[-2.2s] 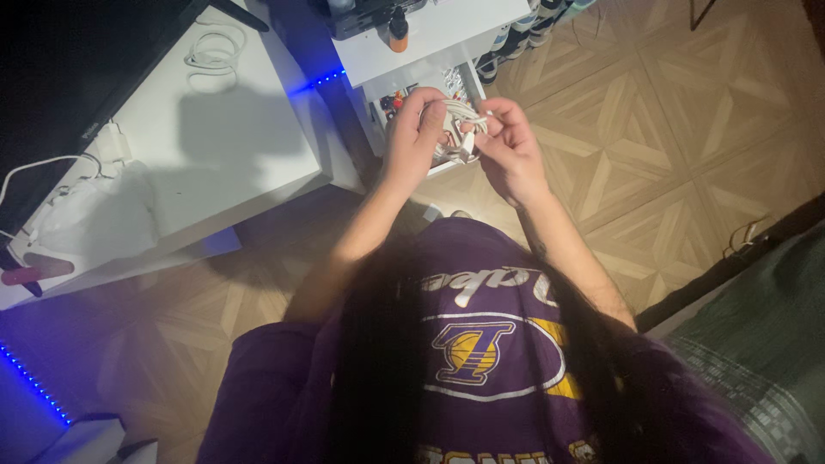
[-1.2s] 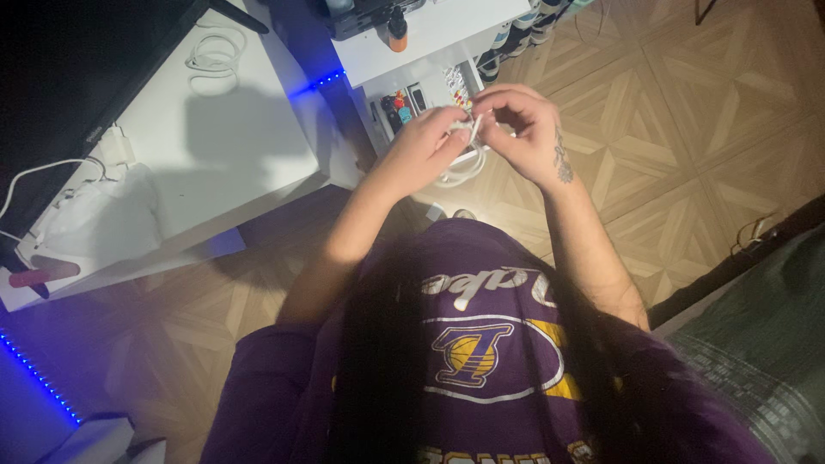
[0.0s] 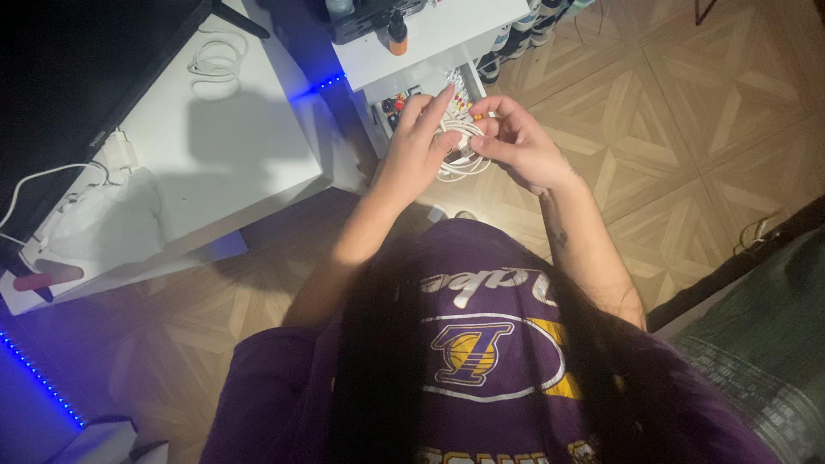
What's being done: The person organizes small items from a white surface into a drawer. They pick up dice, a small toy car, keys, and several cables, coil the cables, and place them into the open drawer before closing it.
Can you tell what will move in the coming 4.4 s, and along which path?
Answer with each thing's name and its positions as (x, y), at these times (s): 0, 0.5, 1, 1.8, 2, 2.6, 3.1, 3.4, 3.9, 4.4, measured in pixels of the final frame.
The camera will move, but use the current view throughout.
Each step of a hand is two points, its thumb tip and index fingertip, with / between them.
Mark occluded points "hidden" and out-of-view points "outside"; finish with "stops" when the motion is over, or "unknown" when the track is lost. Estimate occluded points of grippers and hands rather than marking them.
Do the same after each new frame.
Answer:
thin coiled white cable: (462, 143) (457, 147) (467, 148) (462, 164) (455, 175) (455, 166) (466, 120) (452, 102) (447, 96) (445, 95)
left hand: (457, 136)/(452, 92) (454, 130)/(446, 102) (459, 141)/(462, 117) (455, 157)/(449, 145) (446, 170)/(441, 164) (452, 158)/(449, 154) (443, 138)/(431, 116) (444, 191)/(438, 178) (438, 229)/(434, 220) (436, 223)/(433, 212)
right hand: (476, 142)/(472, 114) (466, 148)/(467, 127) (492, 115)/(497, 107) (464, 133)/(474, 117) (455, 155)/(465, 147) (456, 166)/(458, 156) (474, 121)/(478, 117) (461, 102)/(467, 101) (448, 94)/(452, 95) (449, 95)/(448, 93)

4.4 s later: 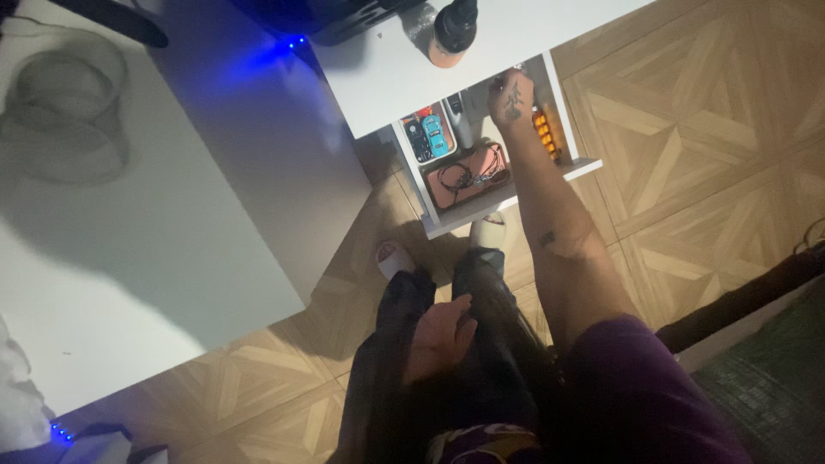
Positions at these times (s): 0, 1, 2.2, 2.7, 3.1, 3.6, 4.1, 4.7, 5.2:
thick white USB cable: (62, 97) (62, 97) (74, 159) outside hidden hidden hidden hidden outside
left hand: (472, 323)/(466, 296) (358, 323)/(357, 301) (71, 174)/(52, 169) outside unknown
right hand: (498, 80)/(497, 75) (510, 240)/(511, 220) (503, 303)/(504, 276) (567, 447)/(555, 383) unknown

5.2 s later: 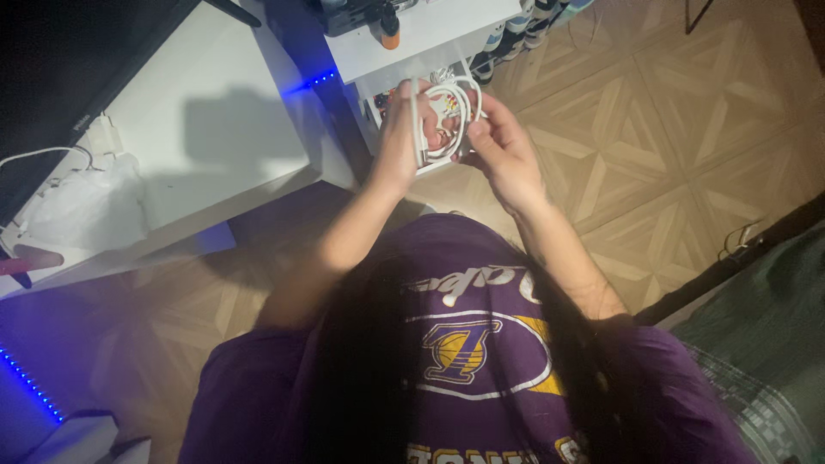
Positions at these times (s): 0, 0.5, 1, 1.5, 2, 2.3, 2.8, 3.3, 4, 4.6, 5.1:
thick white USB cable: (446, 119) (460, 117) (452, 135) (447, 153) (450, 118) (442, 112) (442, 111) (420, 103) stops
white plastic bag: (81, 208) (81, 208) (81, 208) (81, 208) (81, 208) (81, 208) (81, 208) (81, 208) (81, 208) (90, 236) (142, 218)
left hand: (425, 96)/(438, 98) (450, 116)/(446, 72) (440, 125)/(447, 113) (439, 150)/(438, 143) (434, 195)/(434, 190) (440, 209)/(439, 206) (438, 228)/(438, 224) (434, 206)/(435, 204) (326, 192)/(326, 185) (137, 227)/(119, 218) (153, 218)/(140, 203)
right hand: (476, 123)/(467, 94) (465, 128)/(466, 95) (473, 135)/(466, 115) (462, 155)/(460, 148) (461, 119)/(463, 118) (452, 116)/(454, 115) (447, 109)/(456, 109) (448, 126)/(463, 121) (418, 177)/(419, 168) (332, 201)/(329, 192) (351, 203)/(348, 191)

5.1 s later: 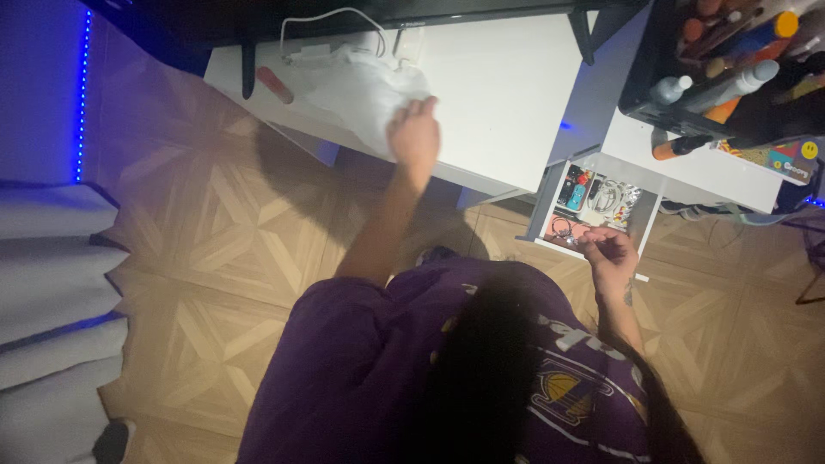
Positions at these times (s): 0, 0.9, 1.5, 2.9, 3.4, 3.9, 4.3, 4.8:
white plastic bag: (367, 98) (480, 129) (486, 149) (486, 149) (503, 149) (540, 70) (698, 102) (698, 102)
white charger with attached cable: (314, 28) (314, 28) (368, 67) (645, 21) (657, 33) (530, 26) (646, 67) (773, 123)
left hand: (428, 116)/(433, 98) (536, 143)/(543, 128) (400, 101)/(398, 76) outside outside/(573, 0) outside/(458, 6) (606, 5)/(614, 16) outside
right hand: (585, 239)/(594, 229) (581, 233)/(589, 225) (580, 233)/(586, 225) (610, 204)/(620, 176) (556, 174)/(543, 154) (573, 100)/(602, 55) (612, 163)/(600, 138) outside/(817, 230)

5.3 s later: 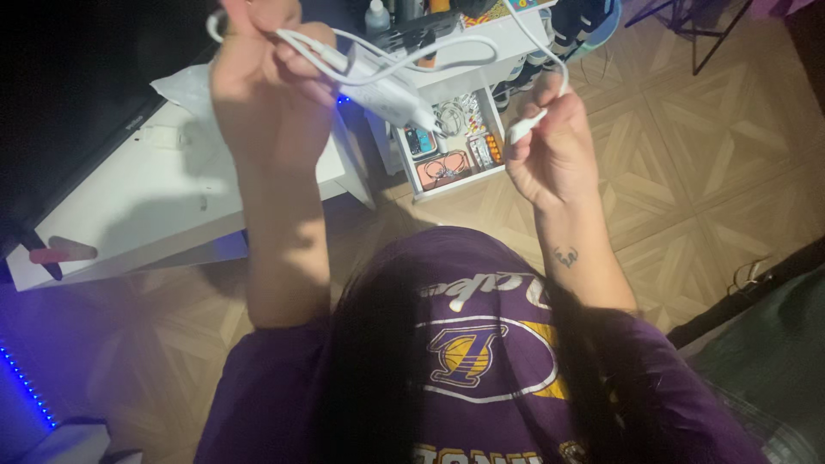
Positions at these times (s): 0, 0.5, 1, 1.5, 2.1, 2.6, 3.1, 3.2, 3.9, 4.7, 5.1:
white charger with attached cable: (384, 88) (421, 131) (461, 139) (475, 190) (505, 150) (499, 147) (446, 190) (467, 202) (461, 144) (463, 147) (458, 197)
left hand: outside/(261, 23) (367, 48)/(387, 61) (449, 142)/(443, 132) (456, 218)/(454, 192) (487, 153)/(501, 160) (513, 128)/(503, 153) (427, 101)/(435, 154) (462, 154)/(479, 184) (440, 65)/(505, 57) (448, 110)/(478, 83) (465, 164)/(507, 163)
right hand: (563, 106)/(544, 103) (599, 104)/(571, 117) (740, 120)/(684, 135) outside/(757, 114) (643, 143)/(527, 164) (517, 170)/(485, 164) (506, 181)/(506, 196) (529, 161)/(527, 176) (482, 210)/(484, 228) (490, 207)/(480, 231) (500, 193)/(502, 206)

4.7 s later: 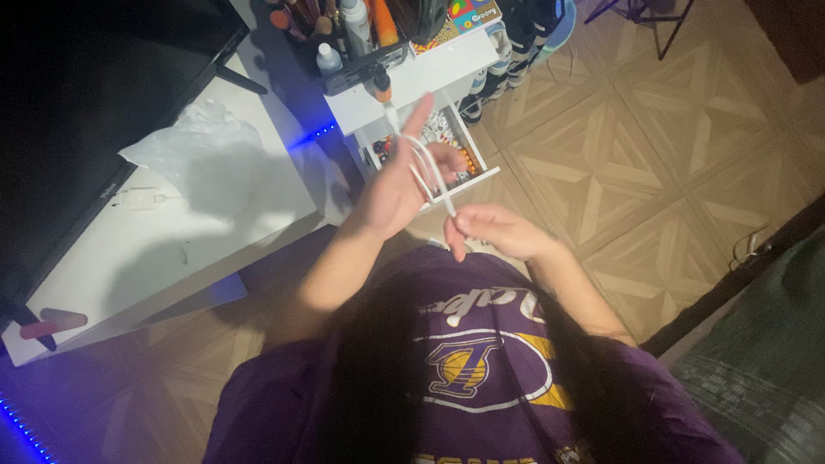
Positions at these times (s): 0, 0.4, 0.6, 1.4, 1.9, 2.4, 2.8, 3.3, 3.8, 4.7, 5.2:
white charger with attached cable: (425, 168) (431, 214) (437, 209) (414, 172) (412, 166) (431, 174) (431, 218) (426, 225) (436, 222) (424, 203) (426, 202)
left hand: (401, 137)/(430, 104) (424, 188)/(468, 179) (444, 200)/(463, 213) (396, 137)/(461, 154) (432, 164)/(438, 162) (375, 136)/(421, 129) (396, 146)/(417, 175) (405, 180)/(415, 179) (414, 178)/(417, 178) (404, 163)/(396, 160) (394, 171)/(402, 171)
right hand: (461, 221)/(457, 244) (476, 201)/(481, 213) (485, 181)/(487, 201) (453, 212)/(453, 209) (445, 186)/(445, 184) (434, 194)/(451, 151) (438, 222)/(425, 165) (434, 211)/(433, 194) (447, 189)/(439, 194) (436, 187)/(431, 176) (437, 198)/(430, 190)

